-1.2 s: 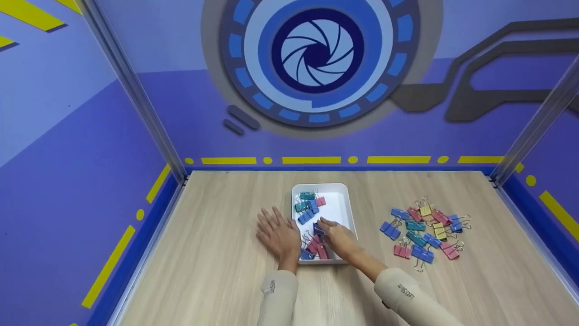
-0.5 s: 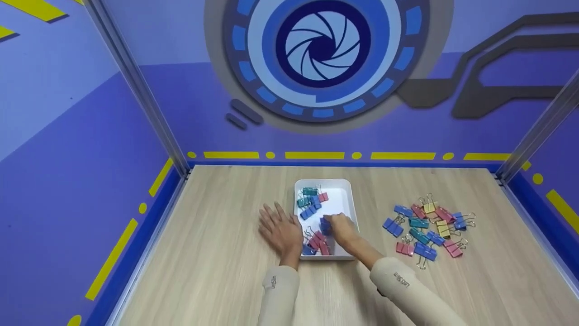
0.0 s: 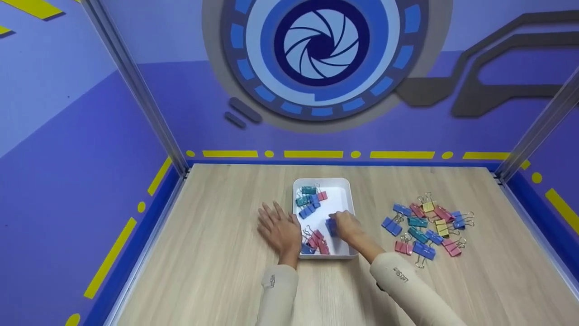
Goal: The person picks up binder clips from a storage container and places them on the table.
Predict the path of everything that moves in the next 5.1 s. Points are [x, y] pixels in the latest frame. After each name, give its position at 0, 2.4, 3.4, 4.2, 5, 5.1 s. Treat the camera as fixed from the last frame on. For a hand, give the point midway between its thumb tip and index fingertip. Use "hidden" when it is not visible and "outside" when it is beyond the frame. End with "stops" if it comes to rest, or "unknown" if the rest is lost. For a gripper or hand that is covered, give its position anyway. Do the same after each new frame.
blue binder clip: [331, 226] [440, 257] stops
pink binder clip: [323, 247] [323, 247] [316, 240] [338, 244] [368, 198] [373, 197]
right hand: [337, 225] [430, 235] [322, 246] [336, 245] [366, 202] [373, 203]

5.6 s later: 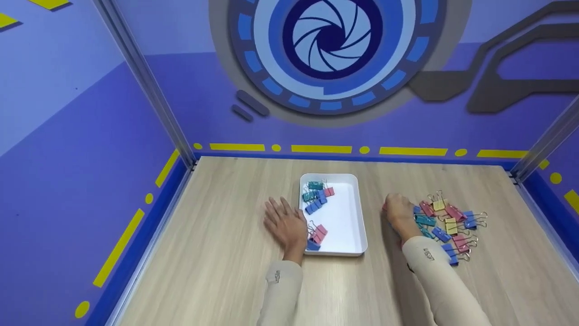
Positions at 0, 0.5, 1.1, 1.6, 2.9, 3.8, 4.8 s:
pink binder clip: [319, 234] [319, 234] [319, 234] [320, 236] [347, 218] [387, 245] hidden
right hand: [389, 211] [391, 215] [334, 214] [321, 237] [347, 220] [388, 243] [334, 228]

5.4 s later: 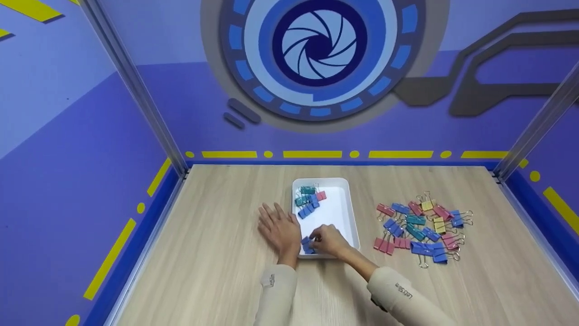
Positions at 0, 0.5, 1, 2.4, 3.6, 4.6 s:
blue binder clip: [308, 245] [325, 246] [327, 246] [376, 225] hidden [379, 225]
right hand: [314, 245] [335, 249] [332, 248] [379, 221] [324, 190] [324, 202]

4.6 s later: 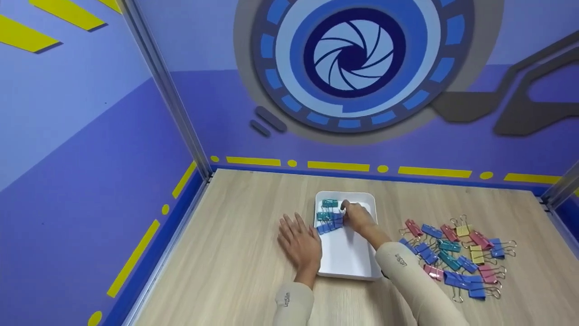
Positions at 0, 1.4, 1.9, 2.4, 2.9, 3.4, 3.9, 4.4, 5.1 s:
pink binder clip: hidden [358, 253] [357, 256] [352, 262] [369, 227] [420, 217] [421, 237] stops
blue binder clip: [337, 221] [337, 221] [337, 221] [337, 221] [337, 221] [337, 221] [337, 221] [337, 221] [347, 244]
right hand: [347, 217] [365, 254] [363, 258] [357, 262] [374, 231] [423, 220] [428, 238] [412, 220] [346, 242]

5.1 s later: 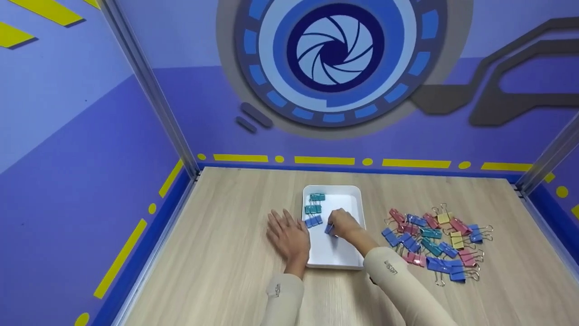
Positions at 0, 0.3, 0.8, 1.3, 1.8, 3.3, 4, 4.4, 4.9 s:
blue binder clip: [330, 229] [335, 235] [340, 243] [341, 248] [364, 226] [417, 275] stops
blue binder clip: [313, 221] [313, 221] [313, 221] [313, 221] [313, 221] [313, 221] [312, 225] [333, 229] [348, 234]
teal binder clip: [313, 209] [313, 209] [313, 209] [313, 209] [313, 209] [313, 209] [322, 212] [327, 213] hidden
right hand: [334, 233] [337, 238] [342, 245] [344, 249] [363, 228] [361, 230] [314, 224] [335, 231] [351, 235]

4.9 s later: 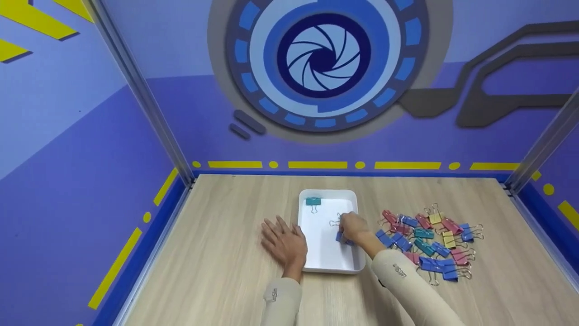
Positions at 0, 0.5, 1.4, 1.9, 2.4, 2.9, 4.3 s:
blue binder clip: [342, 237] [345, 238] [425, 273] [431, 284] stops
right hand: [346, 238] [348, 235] [421, 270] [431, 278] [414, 246] [346, 227] [351, 235]

